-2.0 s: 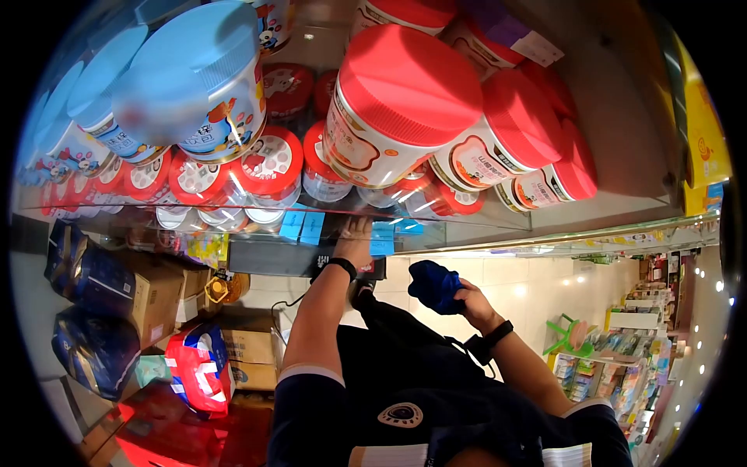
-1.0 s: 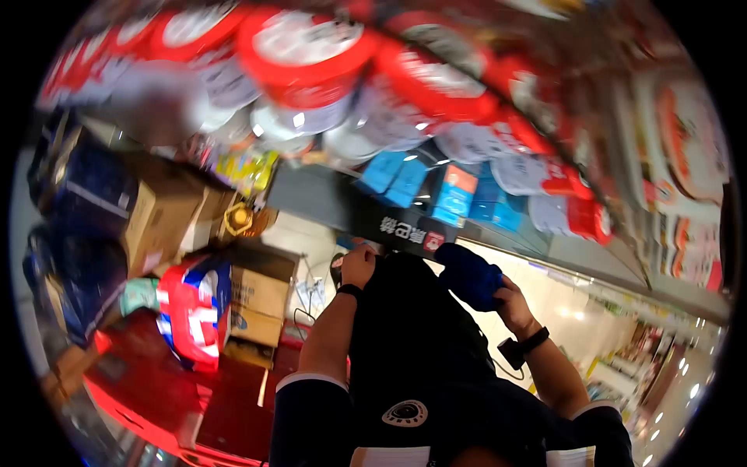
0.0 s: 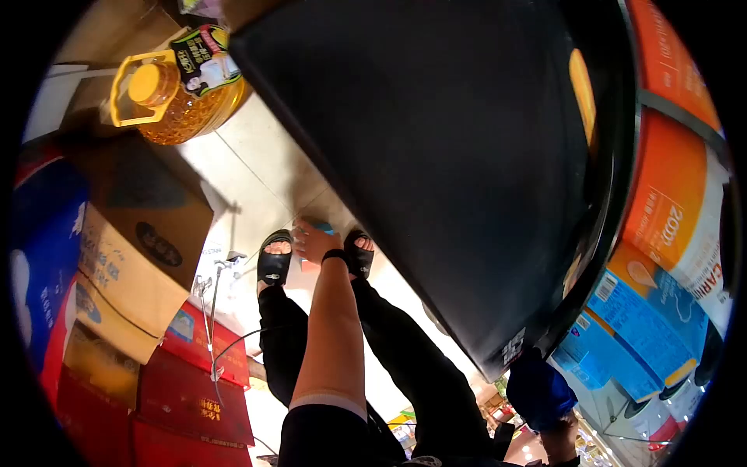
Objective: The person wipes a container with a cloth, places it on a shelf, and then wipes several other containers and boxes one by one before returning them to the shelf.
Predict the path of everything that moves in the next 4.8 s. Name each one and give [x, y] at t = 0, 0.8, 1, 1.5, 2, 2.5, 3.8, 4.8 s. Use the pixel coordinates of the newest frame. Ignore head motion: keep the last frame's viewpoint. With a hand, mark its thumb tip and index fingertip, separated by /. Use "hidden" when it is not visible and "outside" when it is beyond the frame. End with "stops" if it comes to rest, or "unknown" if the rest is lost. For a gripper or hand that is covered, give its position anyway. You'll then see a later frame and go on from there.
dark blue cloth: [539, 391] [543, 395] [559, 412] [585, 464] hidden hidden hidden outside
light blue and orange box: [316, 237] [312, 239] [315, 250] outside hidden hidden hidden [603, 462]
left hand: [335, 234]/[299, 220] [324, 241]/[285, 232] [315, 254]/[269, 248] unknown
right hand: [560, 407]/[551, 388] [566, 422]/[561, 390] [580, 439]/[575, 409] outside/[593, 453] unknown

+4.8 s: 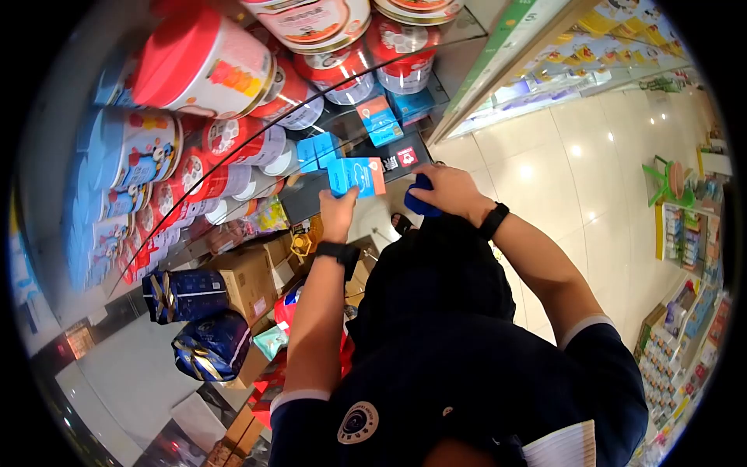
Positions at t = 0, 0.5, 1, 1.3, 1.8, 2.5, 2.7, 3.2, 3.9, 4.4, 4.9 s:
dark blue cloth: [421, 196] [476, 202] [487, 197] [498, 197] [501, 189] [505, 212] [485, 194] [447, 178] [453, 217] [404, 234] [468, 167]
light blue and orange box: [356, 177] [352, 151] [345, 145] stops
light blue and orange box: [379, 120] [379, 120] [379, 120] [379, 120] [379, 120] [397, 135] [424, 168] [427, 210] [363, 206] [390, 227] [433, 262]
left hand: [355, 188]/[341, 191] [360, 160]/[336, 167] [353, 150]/[329, 161] [357, 151]/[330, 160] [408, 147]/[375, 144] [407, 141]/[388, 145] [410, 188]/[414, 175] [439, 237]/[409, 176] [384, 233]/[342, 176] [409, 267]/[387, 181] [432, 288]/[410, 190]
right hand: [416, 192]/[418, 171] [473, 190]/[479, 186] [488, 188]/[492, 185] [498, 187]/[501, 184] [502, 179]/[507, 172] [513, 198]/[507, 201] [499, 176]/[488, 179] [454, 173]/[441, 164] [466, 209]/[461, 197] [416, 280]/[402, 229] [493, 131]/[449, 139]

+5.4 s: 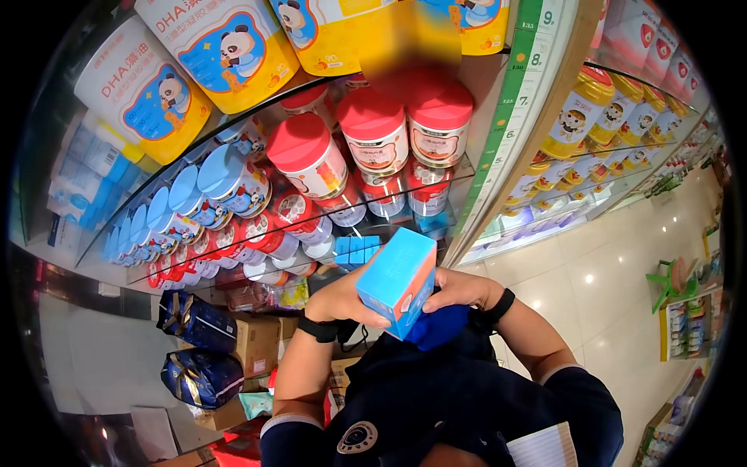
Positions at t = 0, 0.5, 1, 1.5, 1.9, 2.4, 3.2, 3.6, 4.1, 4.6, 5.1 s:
dark blue cloth: [440, 325] [430, 295] [443, 299] [451, 303] [425, 315] [403, 277] [428, 267] [410, 291] [405, 265] [393, 245] [413, 265]
light blue and orange box: [398, 281] [406, 274] [420, 281] [410, 290] [405, 290] [382, 293] [389, 288] [386, 299] [373, 306] [379, 302] [386, 296]
left hand: [383, 327]/[400, 248] [401, 298]/[396, 256] [415, 305]/[414, 262] [388, 316]/[367, 274] [398, 308]/[390, 281] [392, 302]/[384, 279] [389, 306]/[372, 281] [390, 313]/[375, 291] [373, 322]/[359, 308] [381, 318]/[366, 307] [388, 312]/[375, 300]
right hand: [422, 309]/[399, 285] [418, 282]/[408, 244] [429, 278]/[418, 249] [435, 292]/[431, 268] [417, 302]/[404, 273] [398, 292]/[401, 259] [443, 247]/[424, 245] [406, 283]/[407, 270] [401, 262]/[406, 247] [402, 246]/[392, 236] [415, 279]/[410, 274]

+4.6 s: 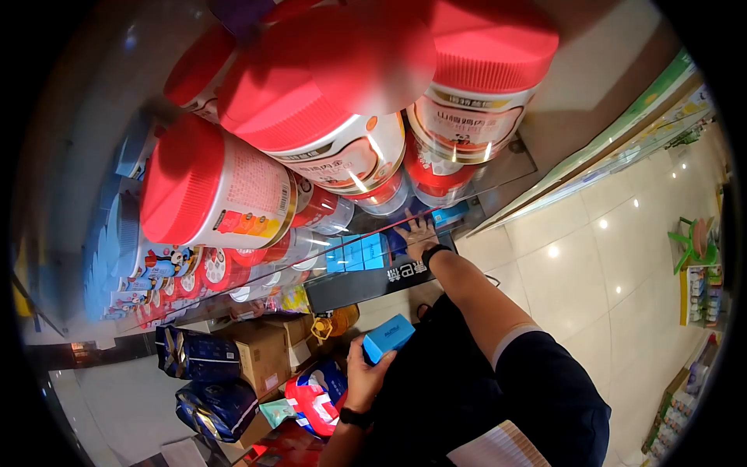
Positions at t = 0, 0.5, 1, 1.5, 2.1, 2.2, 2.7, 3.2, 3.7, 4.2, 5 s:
dark blue cloth: [399, 238] [427, 258] [467, 332] [462, 331] [491, 308] [497, 314] [486, 329] [482, 322] [488, 325] stops
light blue and orange box: [372, 251] [372, 251] [372, 251] [372, 251] [372, 251] [372, 251] [372, 251] [372, 251] [382, 248] [409, 252] [414, 219]
light blue and orange box: [388, 339] [394, 336] [410, 321] [431, 310] [420, 245] [417, 234] hidden hidden hidden hidden hidden
left hand: [392, 353]/[372, 338] [400, 350]/[382, 333] [399, 307]/[401, 293] [423, 332]/[414, 289] [414, 259]/[402, 237] [412, 250]/[402, 230] [413, 217]/[396, 201] [389, 260]/[367, 246] [387, 259]/[367, 238] [400, 273]/[402, 246] [406, 225]/[394, 210]
right hand: [411, 239]/[397, 226] [431, 276]/[423, 269] [455, 316]/[446, 296] [452, 325]/[445, 294] [490, 302]/[497, 277] [496, 308]/[503, 286] [485, 323]/[488, 310] [483, 315]/[485, 305] [491, 319]/[492, 310] [495, 316]/[496, 309] [493, 321]/[494, 315]

